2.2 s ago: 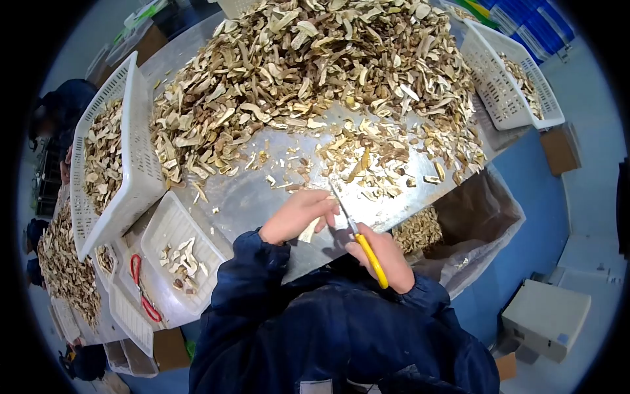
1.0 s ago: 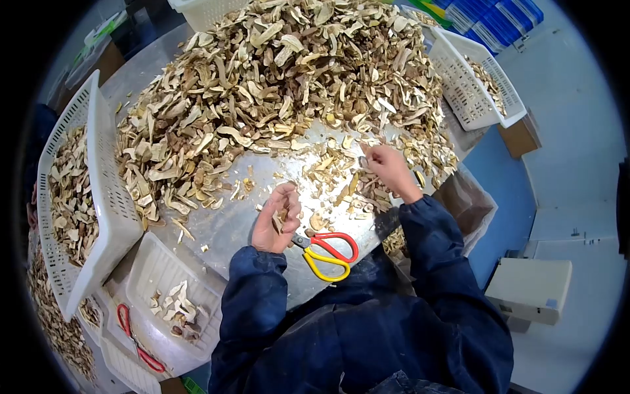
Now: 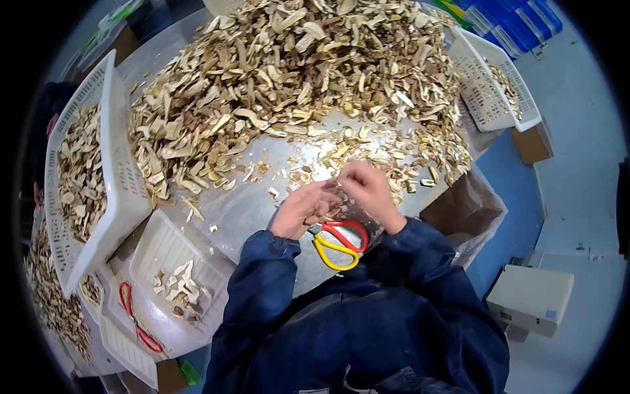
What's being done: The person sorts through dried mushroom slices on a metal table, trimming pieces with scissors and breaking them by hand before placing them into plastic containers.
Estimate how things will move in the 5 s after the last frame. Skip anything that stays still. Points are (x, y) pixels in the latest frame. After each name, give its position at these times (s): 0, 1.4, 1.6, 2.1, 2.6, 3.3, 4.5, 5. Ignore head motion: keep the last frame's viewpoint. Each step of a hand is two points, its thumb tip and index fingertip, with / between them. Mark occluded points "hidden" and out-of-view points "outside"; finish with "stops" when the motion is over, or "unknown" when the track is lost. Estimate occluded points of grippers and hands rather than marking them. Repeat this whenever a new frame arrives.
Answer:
handful of dried mushroom slices: (315, 215) hidden hidden (300, 208) (290, 208) (295, 198) (298, 213) (309, 208)
left hand: (321, 191)/(333, 182) (328, 198)/(335, 188) (331, 201)/(337, 189) (302, 181)/(310, 185) (285, 181)/(295, 172) (281, 177)/(300, 166) (302, 190)/(306, 176) (309, 183)/(324, 168)
right hand: (341, 181)/(342, 177) (341, 198)/(342, 195) (344, 196)/(344, 196) (371, 150)/(378, 152) (368, 136)/(364, 143) (333, 171)/(335, 159) (373, 162)/(374, 157) (351, 176)/(346, 176)

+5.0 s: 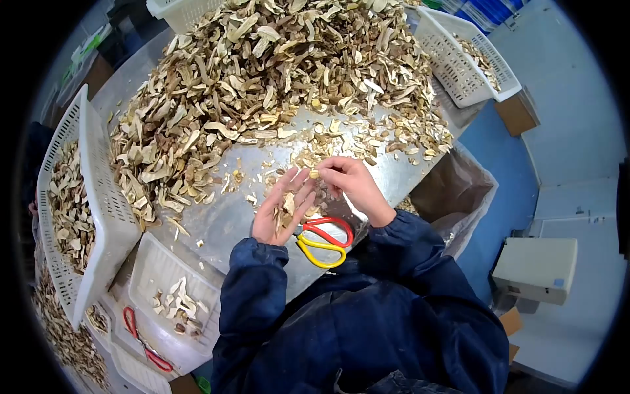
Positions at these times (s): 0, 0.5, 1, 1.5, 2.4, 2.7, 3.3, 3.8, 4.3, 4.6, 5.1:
handful of dried mushroom slices: (285, 210) (280, 210) (265, 225) (260, 217) (253, 206) (252, 208) (276, 204) (273, 204) (277, 204) stops
left hand: (280, 186)/(295, 168) (274, 186)/(285, 167) (257, 188)/(262, 193) (251, 190)/(258, 187) (239, 183)/(246, 175) (241, 183)/(246, 175) (262, 181)/(275, 163) (262, 184)/(273, 171) (263, 182)/(276, 163) (259, 182)/(269, 173) (270, 187)/(280, 176)
right hand: (322, 172)/(317, 173) (340, 141)/(346, 140) (286, 203)/(278, 185) (413, 155)/(416, 145) (347, 127)/(331, 112) (346, 141)/(341, 133) (330, 144)/(328, 137) (333, 155)/(334, 150) (313, 172)/(309, 165) (331, 176)/(327, 164) (323, 167)/(314, 164)

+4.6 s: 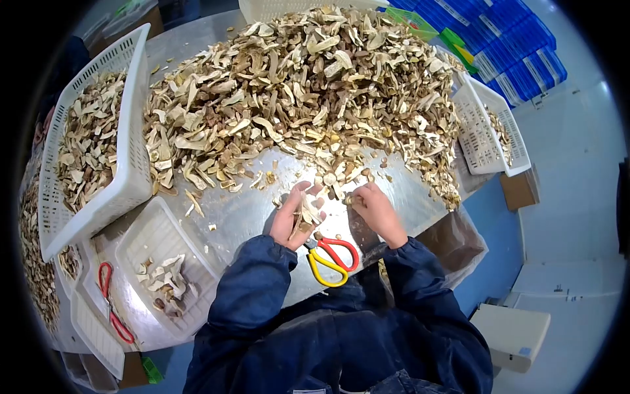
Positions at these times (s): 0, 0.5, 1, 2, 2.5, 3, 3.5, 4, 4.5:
handful of dried mushroom slices: (305, 213) (307, 217) (275, 208) (263, 204) (259, 202) (261, 202) (262, 204) (265, 204) (286, 211)
small yellowish mushroom piece: (348, 200) (353, 194) (366, 205) (381, 203) stops
left hand: (295, 189)/(306, 185) (307, 197)/(317, 190) (265, 184)/(272, 171) (245, 182)/(257, 164) (241, 185)/(246, 168) (242, 185)/(249, 168) (246, 184)/(252, 167) (249, 184)/(255, 168) (282, 186)/(294, 178)
right hand: (355, 205)/(355, 193) (355, 195)/(348, 190) (373, 210)/(373, 212) (333, 205)/(328, 195) (314, 178)/(316, 176) (309, 181)/(309, 181) (325, 193)/(329, 200) (319, 163)/(328, 162) (353, 183)/(347, 165)

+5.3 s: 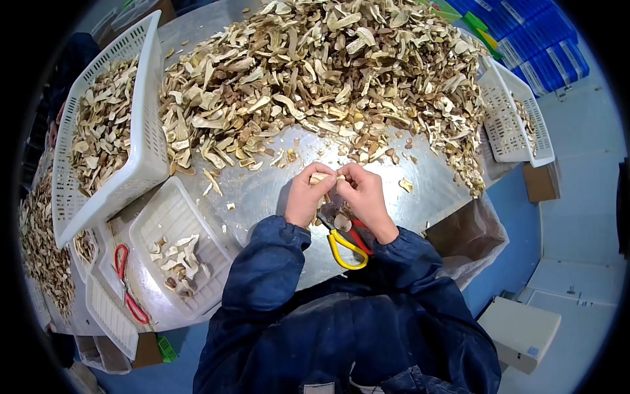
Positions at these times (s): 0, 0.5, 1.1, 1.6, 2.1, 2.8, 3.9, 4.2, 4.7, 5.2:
handful of dried mushroom slices: (320, 204) (317, 207) (316, 205) (316, 207) (318, 208) (299, 195) (304, 194) (306, 197) (316, 203) (326, 212)
long brown mushroom slice: hidden hidden hidden hidden hidden hidden hidden (365, 166) (372, 169) (345, 182)
left hand: (333, 177)/(332, 175) (329, 175)/(328, 176) (323, 174)/(325, 175) (319, 174)/(324, 178) (323, 172)/(326, 174) (285, 162)/(291, 161) (293, 163)/(298, 167) (295, 164)/(300, 168) (318, 172)/(326, 172) (340, 183)/(349, 178)
right hand: (338, 181)/(340, 179) (337, 180)/(341, 191) (349, 171)/(343, 185) (342, 171)/(336, 181) (337, 180)/(336, 191) (359, 206)/(364, 205) (385, 149)/(383, 156) (361, 154)/(370, 157) (388, 157)/(384, 162) (345, 165)/(343, 173)

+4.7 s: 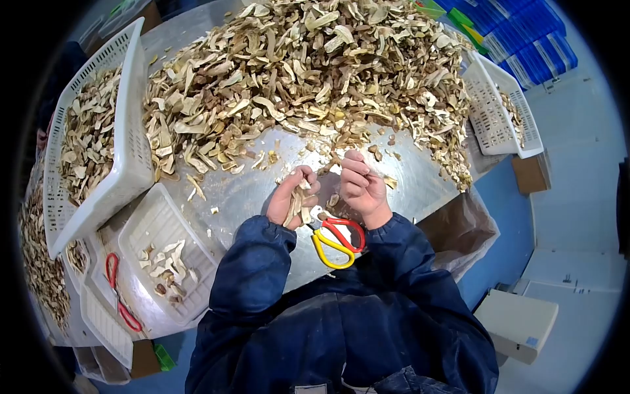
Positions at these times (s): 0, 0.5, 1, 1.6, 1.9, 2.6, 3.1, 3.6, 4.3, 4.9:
handful of dried mushroom slices: (297, 203) (308, 212) (306, 207) (299, 205) (302, 207) (306, 208) (307, 208) (302, 209) (288, 198) (289, 198)
long brown mushroom slice: (352, 166) (326, 181) (314, 182) hidden hidden hidden hidden hidden hidden hidden
left hand: (298, 172)/(306, 171) (321, 182)/(329, 177) (312, 176)/(314, 173) (309, 177)/(307, 175) (313, 175)/(316, 179) (313, 176)/(315, 171) (315, 176)/(319, 173) (307, 173)/(312, 177) (282, 168)/(289, 165) (283, 168)/(289, 165)
right hand: (367, 154)/(363, 159) (325, 164)/(323, 172) (326, 187)/(328, 185) (363, 159)/(361, 152) (350, 175)/(337, 166) (325, 187)/(322, 181) (327, 181)/(325, 179) (333, 189)/(331, 196) (360, 142)/(358, 140) (354, 147)/(361, 145)

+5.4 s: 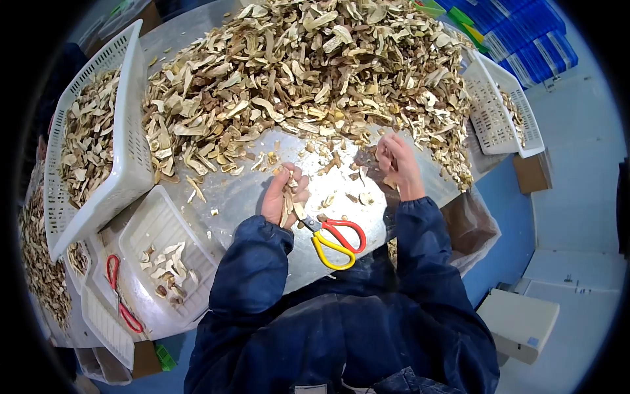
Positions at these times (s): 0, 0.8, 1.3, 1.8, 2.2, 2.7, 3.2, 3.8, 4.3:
handful of dried mushroom slices: (289, 199) (289, 198) (290, 200) (289, 199) (288, 200) (289, 200) (289, 209) (219, 243) (161, 272)
right hand: (385, 140)/(380, 142) (355, 127)/(361, 126) (344, 134)/(351, 137) (344, 147)/(345, 149) (339, 151)/(339, 153) (338, 138)/(332, 123) (366, 158)/(368, 173) (350, 203)/(333, 206) (331, 225)/(318, 219)

